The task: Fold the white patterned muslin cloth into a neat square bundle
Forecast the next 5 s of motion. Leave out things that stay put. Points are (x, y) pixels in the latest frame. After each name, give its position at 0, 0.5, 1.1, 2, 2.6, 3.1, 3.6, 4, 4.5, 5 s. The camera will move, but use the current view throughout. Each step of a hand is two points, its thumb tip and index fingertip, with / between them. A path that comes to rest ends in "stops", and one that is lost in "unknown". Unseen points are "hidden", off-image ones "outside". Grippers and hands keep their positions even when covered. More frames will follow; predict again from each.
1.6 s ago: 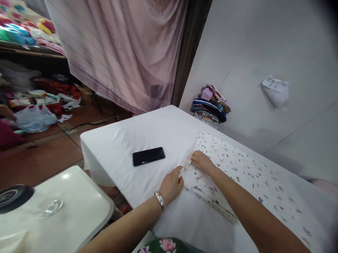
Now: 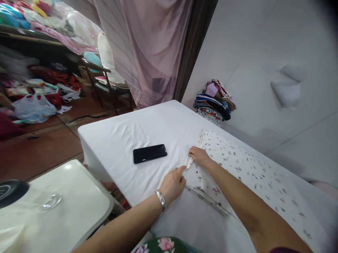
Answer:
white patterned muslin cloth: (245, 179) (245, 175) (243, 171) (234, 173) (232, 174) (232, 178) (229, 178) (221, 174) (219, 172) (219, 171)
left hand: (180, 179)/(186, 169) (181, 179)/(184, 179) (181, 180)/(184, 179) (181, 180)/(184, 179) (180, 181)/(184, 178) (181, 181)/(184, 178) (180, 182)/(184, 174) stops
right hand: (190, 155)/(189, 157) (199, 145)/(201, 151) (203, 146)/(199, 145) (201, 142)/(199, 142) (199, 144)/(195, 143) (197, 150)/(195, 151) (205, 136)/(203, 137) (205, 137)/(205, 135) (203, 135)/(201, 135) (204, 133)/(203, 134)

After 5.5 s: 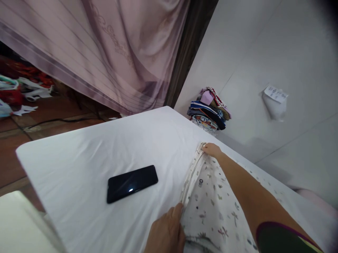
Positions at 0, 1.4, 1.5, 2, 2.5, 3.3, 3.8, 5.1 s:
white patterned muslin cloth: (227, 200) (225, 199) (227, 199) (223, 199) (222, 199) (255, 213) (264, 224) (279, 236)
left hand: (177, 230)/(183, 208) (177, 232)/(185, 210) (176, 232)/(185, 210) (177, 234)/(185, 212) (177, 234)/(183, 210) (175, 226)/(179, 206) (176, 223)/(178, 202) (175, 227)/(178, 206)
right hand: (204, 148)/(204, 152) (204, 141)/(203, 142) (205, 141)/(207, 145) (197, 147)/(198, 149) (196, 146)/(196, 148) (234, 223)/(229, 215) unknown

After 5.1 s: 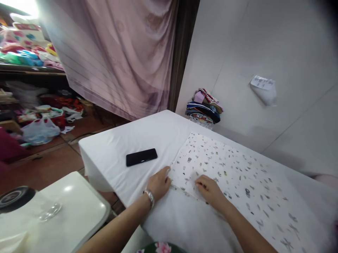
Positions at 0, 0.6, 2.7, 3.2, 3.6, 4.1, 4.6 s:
white patterned muslin cloth: (232, 177) (226, 170) (215, 170) (214, 170) (222, 175) (224, 179) (226, 178)
right hand: (197, 183)/(195, 187) (187, 159)/(191, 152) outside outside outside outside outside

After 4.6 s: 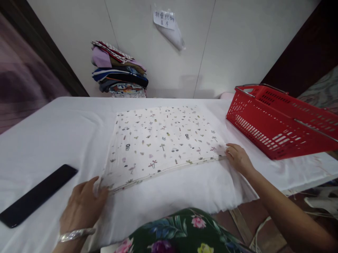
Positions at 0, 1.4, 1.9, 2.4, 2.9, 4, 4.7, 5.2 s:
left hand: (105, 183)/(97, 178) (160, 174)/(159, 171) (160, 173)/(160, 174) (164, 175)/(165, 175) (155, 178)/(155, 181) (105, 175)/(99, 172) (104, 177)/(98, 188) (100, 182)/(97, 179)
right hand: (225, 153)/(225, 153) (206, 163)/(200, 160) (207, 162)/(202, 162) (202, 165)/(197, 165) (211, 165)/(205, 162) (226, 150)/(225, 150) (225, 151)/(229, 155) (228, 152)/(228, 150)

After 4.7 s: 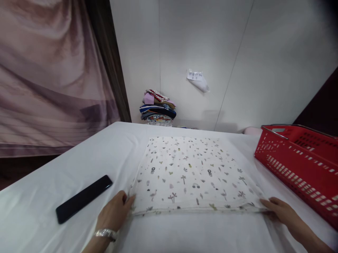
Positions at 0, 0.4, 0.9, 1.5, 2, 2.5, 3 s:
white patterned muslin cloth: (188, 172) (189, 171) (192, 168) (193, 167) (191, 169) stops
left hand: (134, 194)/(126, 204) (130, 198)/(127, 194) (130, 206)/(127, 195) (130, 209)/(125, 197) (137, 213)/(139, 211) (146, 216)/(146, 216) (136, 196)/(133, 198)
right hand: (259, 199)/(267, 206) (264, 202)/(264, 199) (246, 204)/(243, 189) (225, 219)/(216, 199) (169, 215)/(165, 213) (165, 216)/(163, 216) (165, 219)/(160, 218)

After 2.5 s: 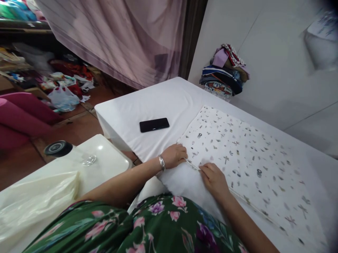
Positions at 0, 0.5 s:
left hand: (187, 161)/(186, 161) (184, 143)/(181, 144)

